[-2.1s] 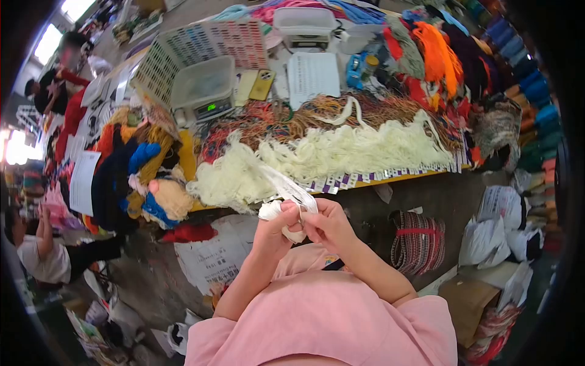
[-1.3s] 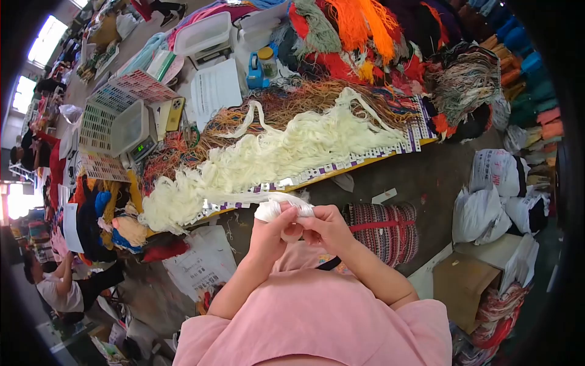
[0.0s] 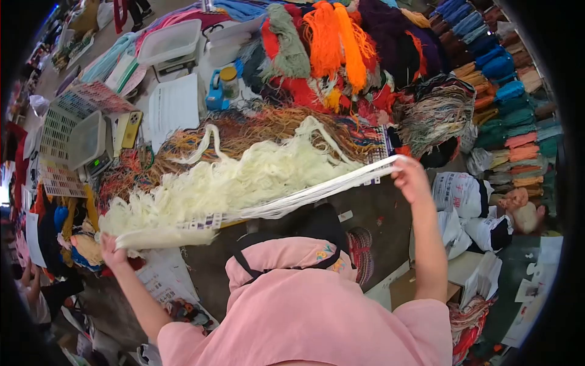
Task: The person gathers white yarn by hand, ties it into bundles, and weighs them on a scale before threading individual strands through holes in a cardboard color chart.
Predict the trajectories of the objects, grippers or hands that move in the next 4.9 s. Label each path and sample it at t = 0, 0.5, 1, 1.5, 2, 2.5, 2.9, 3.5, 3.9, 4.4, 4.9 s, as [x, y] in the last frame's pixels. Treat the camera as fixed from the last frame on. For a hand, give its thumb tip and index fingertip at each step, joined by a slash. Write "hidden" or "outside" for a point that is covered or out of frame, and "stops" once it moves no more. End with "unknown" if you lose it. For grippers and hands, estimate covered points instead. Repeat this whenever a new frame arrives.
large white yarn hank: [151, 239] [199, 177] [346, 155] [349, 151] [352, 150] [353, 146] [361, 144] [360, 147] [361, 147] [353, 147] [349, 152]
thin white yarn bundle: [320, 190] [447, 135] [408, 150] [404, 152] [404, 152] [404, 152] [405, 151] [400, 150] [389, 147] [380, 152] [374, 159]
left hand: [101, 235]/[101, 234] [205, 138]/[203, 132] [376, 166]/[375, 167] [375, 164]/[375, 166] [377, 161]/[377, 163] [370, 159]/[370, 160] [376, 156]/[376, 158] [377, 160]/[376, 161] [364, 151]/[367, 154] [365, 154]/[361, 159] [352, 160]/[350, 164]
right hand: [399, 160]/[398, 161] [475, 113]/[472, 108] [382, 162]/[383, 161] [380, 169]/[380, 161] [381, 169]/[380, 161] [384, 167]/[383, 160] [383, 166]/[383, 159] [384, 162]/[382, 160] [384, 161]/[383, 160] [382, 162]/[380, 159] [377, 166]/[376, 157]

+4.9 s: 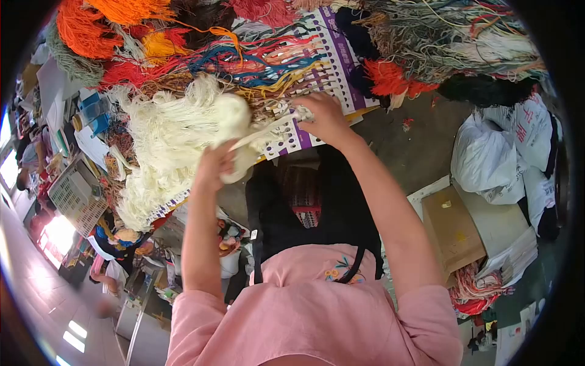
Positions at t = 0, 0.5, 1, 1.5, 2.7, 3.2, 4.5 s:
large white yarn hank: [227, 121] [151, 200] [171, 217] [163, 155] [246, 107] [241, 104] [255, 100]
thin white yarn bundle: [267, 131] [228, 121] [186, 169] hidden hidden hidden hidden
thin white yarn bundle: hidden hidden [251, 202] [383, 99] [413, 91] [403, 91] [375, 89]
left hand: [228, 142]/[234, 141] [148, 209]/[163, 219] [193, 210]/[218, 226] [114, 196]/[113, 188] [321, 110]/[323, 111] [290, 115]/[286, 117] [285, 103]/[294, 102]
right hand: [304, 122]/[297, 104] [301, 125]/[295, 107] [256, 219]/[260, 223] [526, 136]/[525, 135] [328, 122]/[325, 108] [330, 118]/[328, 104] [324, 109]/[318, 102]

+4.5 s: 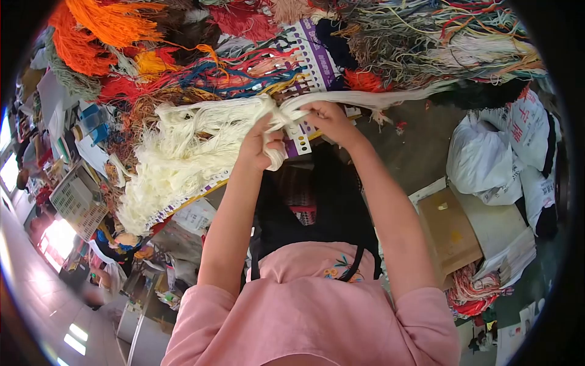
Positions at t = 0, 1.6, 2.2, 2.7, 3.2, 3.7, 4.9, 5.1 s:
large white yarn hank: [239, 114] [166, 192] [197, 189] [156, 175] [244, 116] [244, 114] [255, 114] [252, 111]
thin white yarn bundle: [356, 98] [236, 125] [240, 125] [240, 125] hidden hidden hidden hidden
thin white yarn bundle: hidden hidden [302, 146] [487, 98] [366, 100] [355, 106] [326, 122] [362, 19]
left hand: [268, 116]/[277, 115] [160, 201]/[174, 203] [156, 198]/[163, 183] [185, 164]/[193, 148] [307, 123]/[305, 133] [308, 116]/[311, 121] [316, 122]/[312, 117] [312, 121]/[312, 119]
right hand: [305, 121]/[300, 113] [289, 132]/[282, 117] [388, 147]/[378, 138] [452, 103]/[444, 96] [326, 115]/[327, 105] [321, 126]/[316, 110] [337, 132]/[324, 114] [413, 31]/outside

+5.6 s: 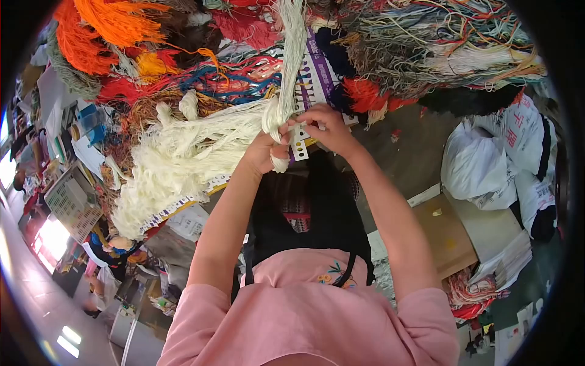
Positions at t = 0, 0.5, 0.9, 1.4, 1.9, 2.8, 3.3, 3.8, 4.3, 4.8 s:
large white yarn hank: [242, 121] [239, 124] [201, 155] [244, 115] [186, 161] [175, 179] [155, 162] [250, 122] [252, 118] [255, 120]
thin white yarn bundle: [292, 59] [286, 70] [241, 139] [300, 118] [227, 144] [238, 122] [238, 122] hidden hidden hidden
thin white yarn bundle: hidden hidden hidden hidden hidden [298, 150] [498, 124] [415, 103] [404, 105] [404, 106]
left hand: [283, 127]/[291, 123] [284, 128]/[283, 127] [157, 162]/[157, 164] [291, 131]/[290, 132] [146, 169]/[155, 165] [132, 203]/[133, 207] [192, 156]/[201, 143] [316, 124]/[313, 129] [319, 119]/[321, 121] [321, 118]/[322, 119]
right hand: [309, 127]/[304, 121] [308, 124]/[305, 119] [305, 129]/[301, 122] [308, 120]/[303, 112] [296, 132]/[291, 113] [396, 153]/[390, 152] [432, 109]/[424, 100] [333, 116]/[334, 111] [325, 126]/[325, 114] [329, 127]/[327, 114]

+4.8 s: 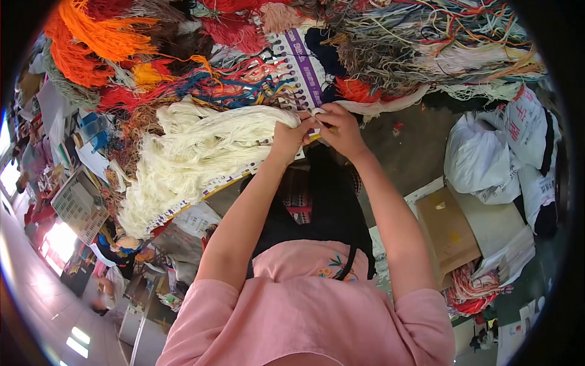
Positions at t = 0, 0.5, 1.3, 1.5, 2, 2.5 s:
large white yarn hank: [249, 124] [237, 123] [252, 117] [254, 119] [219, 152] [249, 124]
thin white yarn bundle: [398, 104] [399, 102] [398, 100] [381, 104] [255, 133] [284, 119]
purple and white thread card: [303, 73] [305, 71] [305, 73] [305, 69] [296, 68] [288, 70]
left hand: [313, 119]/[315, 120] [284, 121]/[283, 121] [300, 117]/[305, 115] [292, 126]/[300, 123] [180, 146]/[184, 152] [299, 129]/[298, 132]
right hand: [322, 128]/[320, 115] [321, 126]/[320, 114] [323, 114]/[316, 106] [310, 126]/[305, 121] [316, 125]/[309, 118] [312, 118]/[307, 113]

